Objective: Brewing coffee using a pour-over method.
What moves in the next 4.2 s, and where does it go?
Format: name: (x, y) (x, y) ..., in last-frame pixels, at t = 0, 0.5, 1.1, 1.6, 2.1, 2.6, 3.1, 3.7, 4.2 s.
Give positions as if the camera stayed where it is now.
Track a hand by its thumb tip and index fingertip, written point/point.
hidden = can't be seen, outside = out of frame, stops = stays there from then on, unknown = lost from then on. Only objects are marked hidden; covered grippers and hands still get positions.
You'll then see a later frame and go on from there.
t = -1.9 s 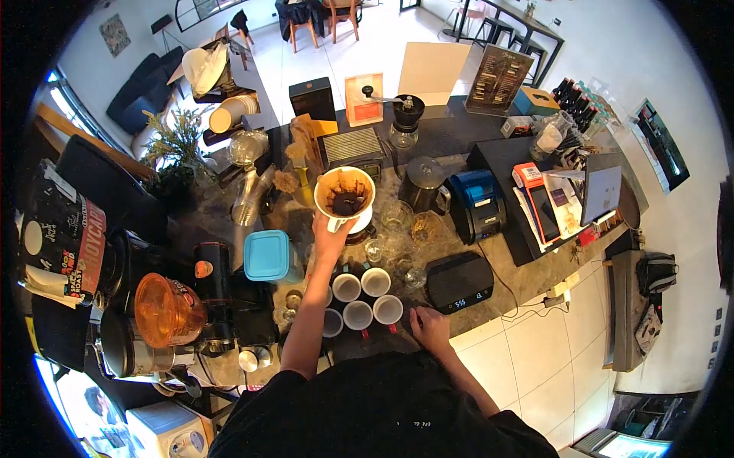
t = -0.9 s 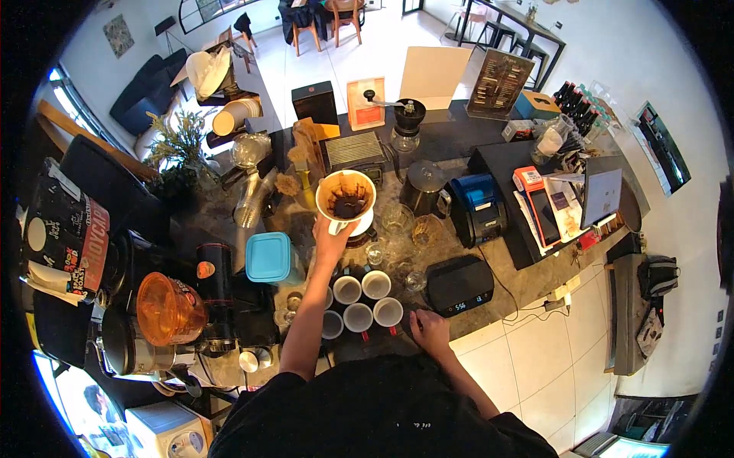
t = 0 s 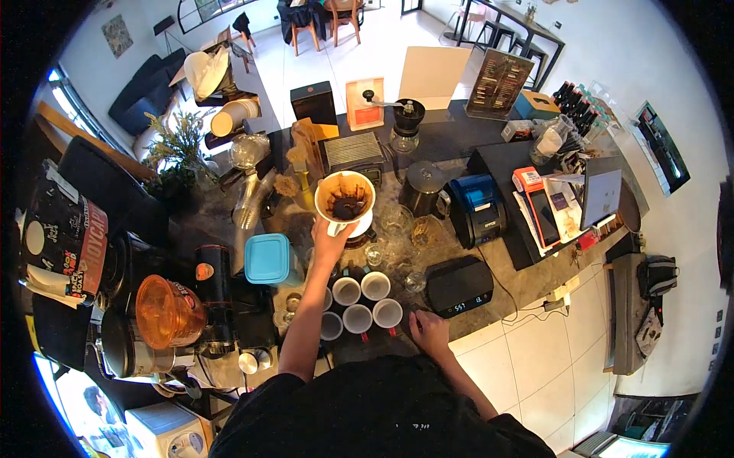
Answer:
right hand: (411, 314)/(418, 322) (411, 314)/(417, 321) (410, 314)/(417, 321) (411, 314)/(418, 322) (410, 314)/(418, 322) (409, 314)/(417, 322) (410, 315)/(416, 320) (415, 315)/(420, 323) (412, 248)/(417, 240)

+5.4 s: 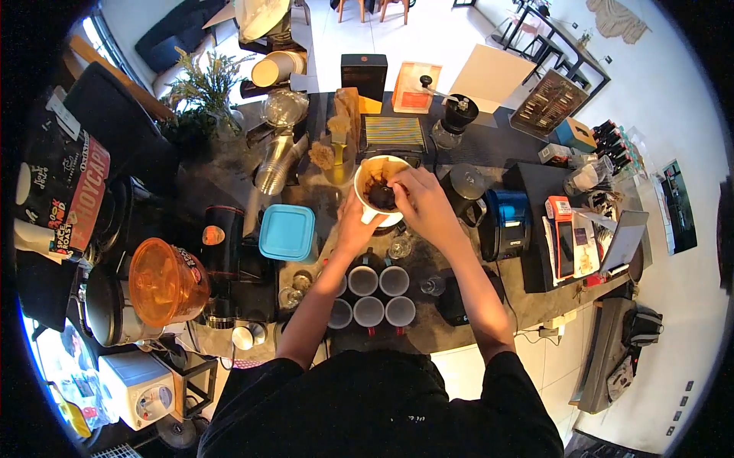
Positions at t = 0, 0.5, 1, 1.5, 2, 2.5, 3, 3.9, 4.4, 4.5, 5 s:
right hand: (397, 189)/(397, 183) (397, 183)/(398, 181) (400, 179)/(406, 172) (394, 183)/(398, 178) (399, 173)/(398, 172) (397, 183)/(396, 181) (407, 177)/(404, 177) (403, 183)/(400, 185) (409, 183)/(405, 182) (403, 188)/(401, 187) (403, 189)/(400, 187)

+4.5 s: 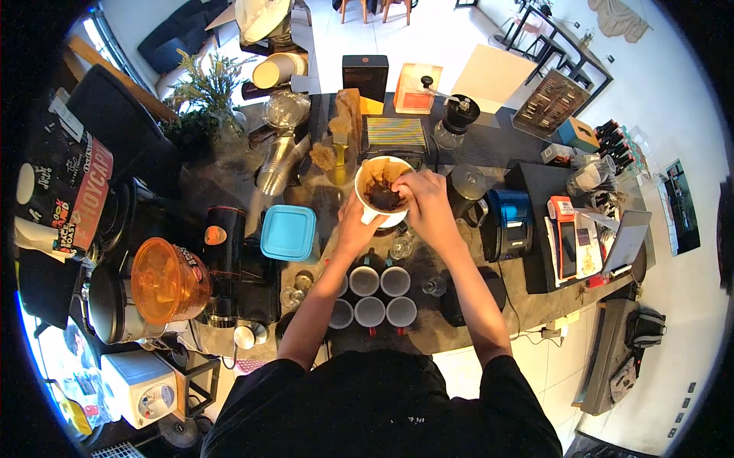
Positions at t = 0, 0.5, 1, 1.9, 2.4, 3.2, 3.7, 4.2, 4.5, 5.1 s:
right hand: (404, 188)/(401, 187) (404, 190)/(400, 188) (399, 192)/(397, 191) (401, 191)/(401, 190) (413, 181)/(411, 179) (392, 180)/(398, 175) (403, 177)/(401, 169) (407, 185)/(398, 177) (406, 180)/(401, 175) (397, 175)/(400, 170)

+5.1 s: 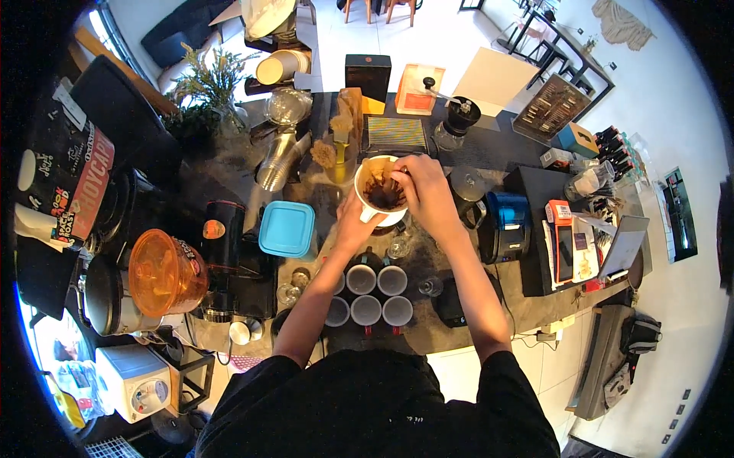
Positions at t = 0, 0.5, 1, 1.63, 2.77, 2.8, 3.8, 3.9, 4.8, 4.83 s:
right hand: (397, 174)/(400, 170) (383, 179)/(388, 175) (382, 180)/(386, 175) (386, 181)/(391, 177) (392, 189)/(391, 187) (393, 189)/(392, 187) (388, 190)/(387, 186) (389, 187)/(391, 183) (378, 184)/(381, 178) (378, 183)/(382, 178)

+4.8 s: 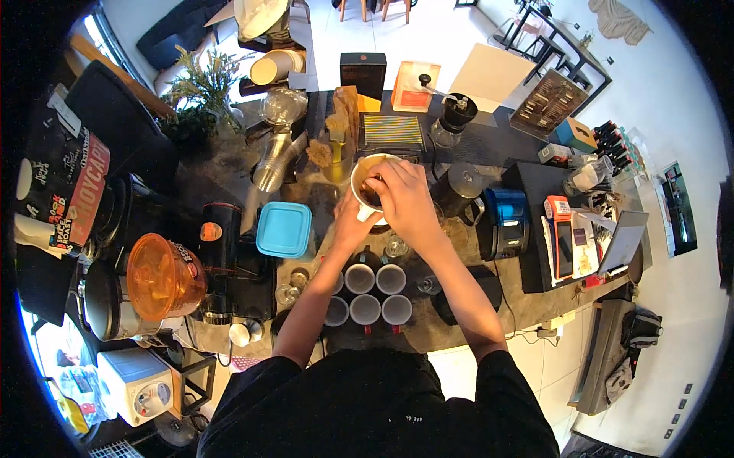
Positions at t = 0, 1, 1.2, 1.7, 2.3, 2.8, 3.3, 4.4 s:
right hand: (373, 182)/(377, 177) (381, 181)/(384, 177) (388, 179)/(389, 175) (406, 175)/(402, 171) (402, 183)/(397, 174) (398, 167)/(403, 163) (386, 164)/(390, 161) (392, 158)/(400, 157)

